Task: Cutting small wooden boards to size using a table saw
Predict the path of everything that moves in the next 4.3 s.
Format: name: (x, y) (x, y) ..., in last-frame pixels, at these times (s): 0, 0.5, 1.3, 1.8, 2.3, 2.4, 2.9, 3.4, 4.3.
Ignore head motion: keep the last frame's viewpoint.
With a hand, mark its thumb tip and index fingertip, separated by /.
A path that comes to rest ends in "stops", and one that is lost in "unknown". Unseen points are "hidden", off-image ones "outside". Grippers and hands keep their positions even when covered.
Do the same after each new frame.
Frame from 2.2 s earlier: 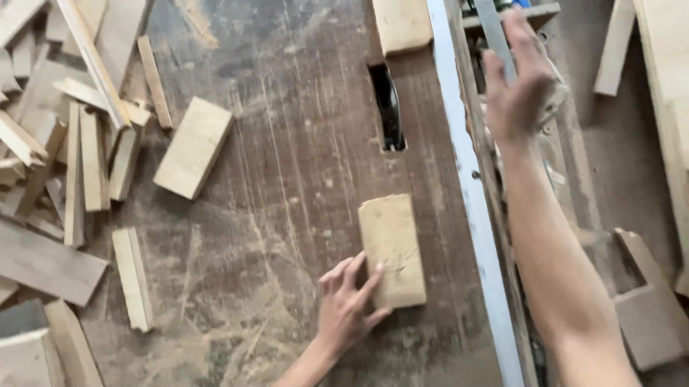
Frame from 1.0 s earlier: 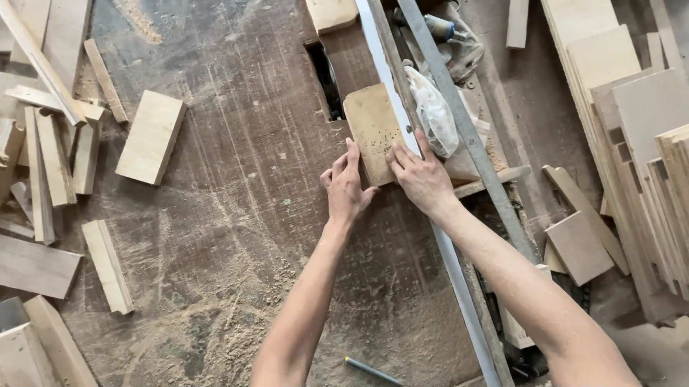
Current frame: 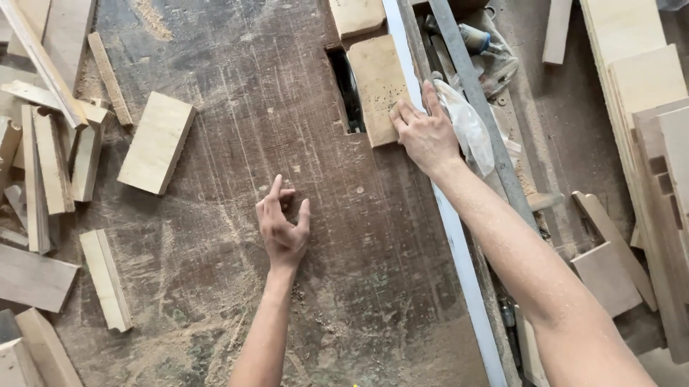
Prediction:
tan board with dark speckles: (380, 89) (369, 50) outside outside stops
pale whitish plywood board: (13, 368) (13, 368) (13, 368) (13, 368) (13, 368) (54, 384) (125, 340) (196, 360) (365, 283)
left hand: (308, 202)/(282, 176) (300, 200)/(279, 178) (289, 199)/(271, 179) (279, 223)/(271, 206) outside outside outside outside (341, 330)/(340, 297)
right hand: (402, 138)/(394, 111) (391, 104)/(383, 70) (373, 25)/outside (538, 156)/(543, 130) unknown

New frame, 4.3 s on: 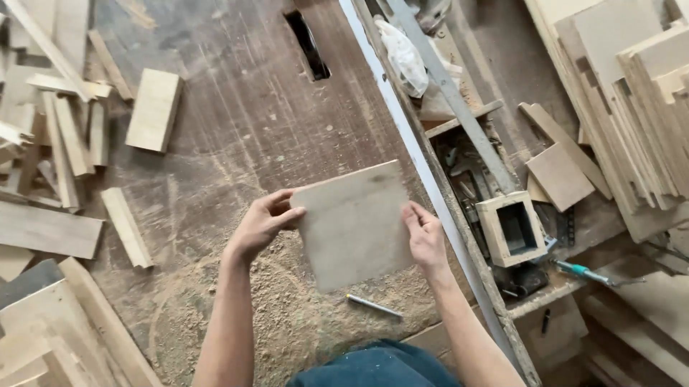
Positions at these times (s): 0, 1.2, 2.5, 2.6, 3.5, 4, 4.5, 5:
pale whitish plywood board: (353, 226) (355, 164) (336, 98) (333, 92) (309, 35) outside outside outside
pale rectangular plywood piece: hidden hidden hidden hidden hidden (275, 19) (311, 151) (379, 138)
left hand: (308, 209)/(309, 192) (331, 186)/(312, 176) (323, 150)/(302, 128) (320, 144)/(300, 123) (297, 88)/(274, 67) (283, 76)/(266, 39) (314, 198)/(298, 165) (388, 192)/(375, 165)
right hand: (406, 208)/(396, 205) (412, 219)/(414, 201) (375, 122)/(367, 99) (373, 117)/(364, 94) (350, 64)/(337, 37) (335, 36)/(326, 10) outside (403, 167)/(391, 150)

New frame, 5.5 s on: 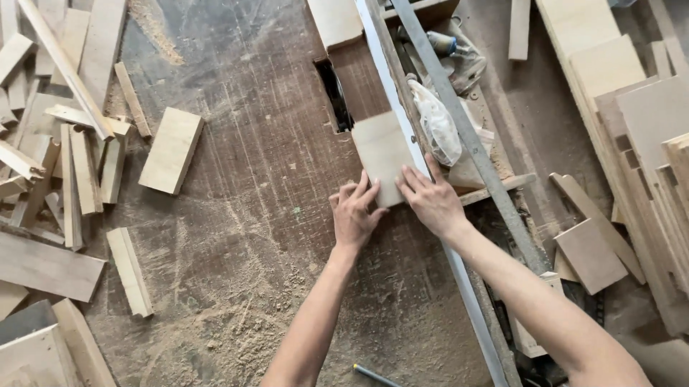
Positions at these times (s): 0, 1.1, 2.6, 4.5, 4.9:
pale rectangular plywood piece: (383, 156) (363, 102) (342, 45) (320, 18) (320, 18)
thin plywood strip: hidden hidden (318, 73) (155, 29) (155, 29)
left hand: (385, 214)/(377, 185) (310, 158)/(307, 144) (294, 28)/(302, 33) outside outside
right hand: (410, 194)/(399, 182) (385, 143)/(376, 123) (368, 72)/(355, 65) (387, 364)/(392, 330) outside

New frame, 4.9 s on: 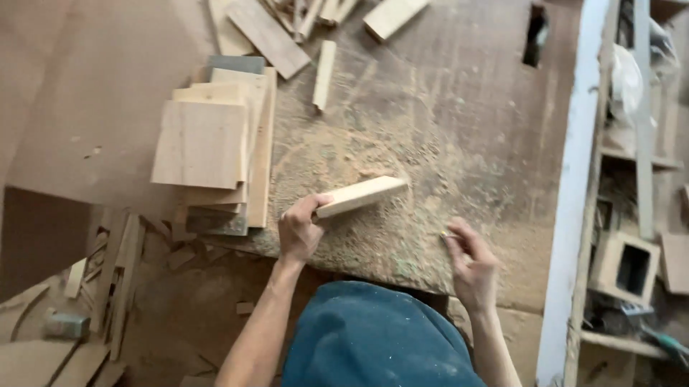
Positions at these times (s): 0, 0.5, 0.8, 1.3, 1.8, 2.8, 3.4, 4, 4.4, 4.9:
yellowish stained board: (361, 196) (433, 241) (473, 226) (529, 144) (537, 114) (539, 58) (546, 24) outside outside outside
yellowish offcut with dark stain: hidden hidden hidden hidden hidden hidden hidden (515, 12) (446, 20) (423, 15)
left hand: (331, 211)/(329, 206) (393, 241)/(392, 233) (461, 220)/(438, 192) (503, 180)/(487, 135) (504, 154)/(499, 123) (502, 97)/(502, 65) (512, 62)/(508, 29) (494, 45)/(508, 10) (423, 50)/(437, 15) (296, 104)/(239, 60)
right hand: (448, 238)/(451, 223) (470, 254)/(476, 240) (522, 239)/(515, 229) (550, 229)/(554, 217) (543, 165)/(558, 137) (546, 96)/(558, 78) (549, 70)/(562, 46) (553, 27)/(566, 10) outside unknown

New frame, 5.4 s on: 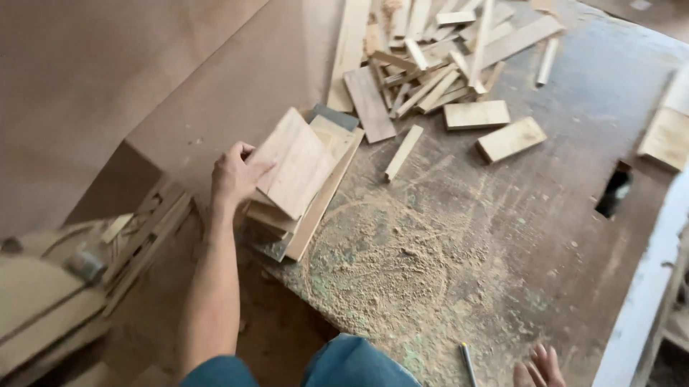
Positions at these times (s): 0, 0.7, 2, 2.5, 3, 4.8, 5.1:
pinkish brown board: (291, 163) (579, 324) (600, 253) (609, 226) (618, 202) (662, 143) (662, 143)
left hand: (274, 165)/(256, 155) (550, 314)/(553, 300) (555, 274)/(561, 240) (567, 244)/(573, 213) (582, 220)/(586, 188) (338, 195)/(281, 153) (318, 201)/(271, 158)
right hand: (511, 374)/(560, 349) (619, 373)/(584, 349) (604, 297)/(620, 279) (614, 266)/(629, 249) (622, 244)/(641, 222) unknown

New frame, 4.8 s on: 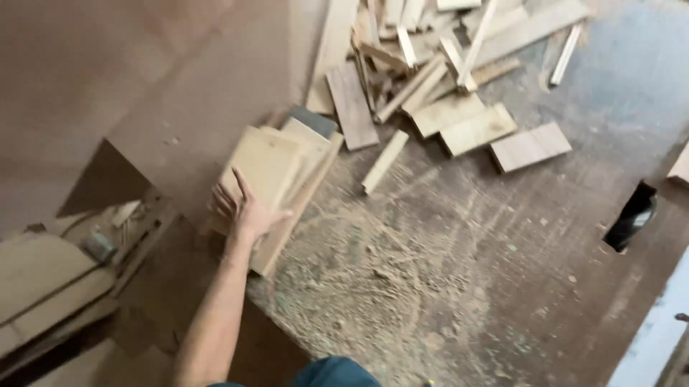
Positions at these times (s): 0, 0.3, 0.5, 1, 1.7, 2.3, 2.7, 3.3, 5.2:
tan board with small dark holes: (262, 170) (246, 176) (355, 255) (575, 368) (599, 330) (626, 277) (642, 251) (661, 222) outside
left hand: (299, 211)/(237, 164) (268, 222)/(222, 170) (355, 307)/(329, 231) outside/(521, 332) (529, 356)/(546, 322) (556, 306)/(574, 275) (572, 282)/(589, 250) (612, 214)/(606, 205) (539, 171)/(534, 124)

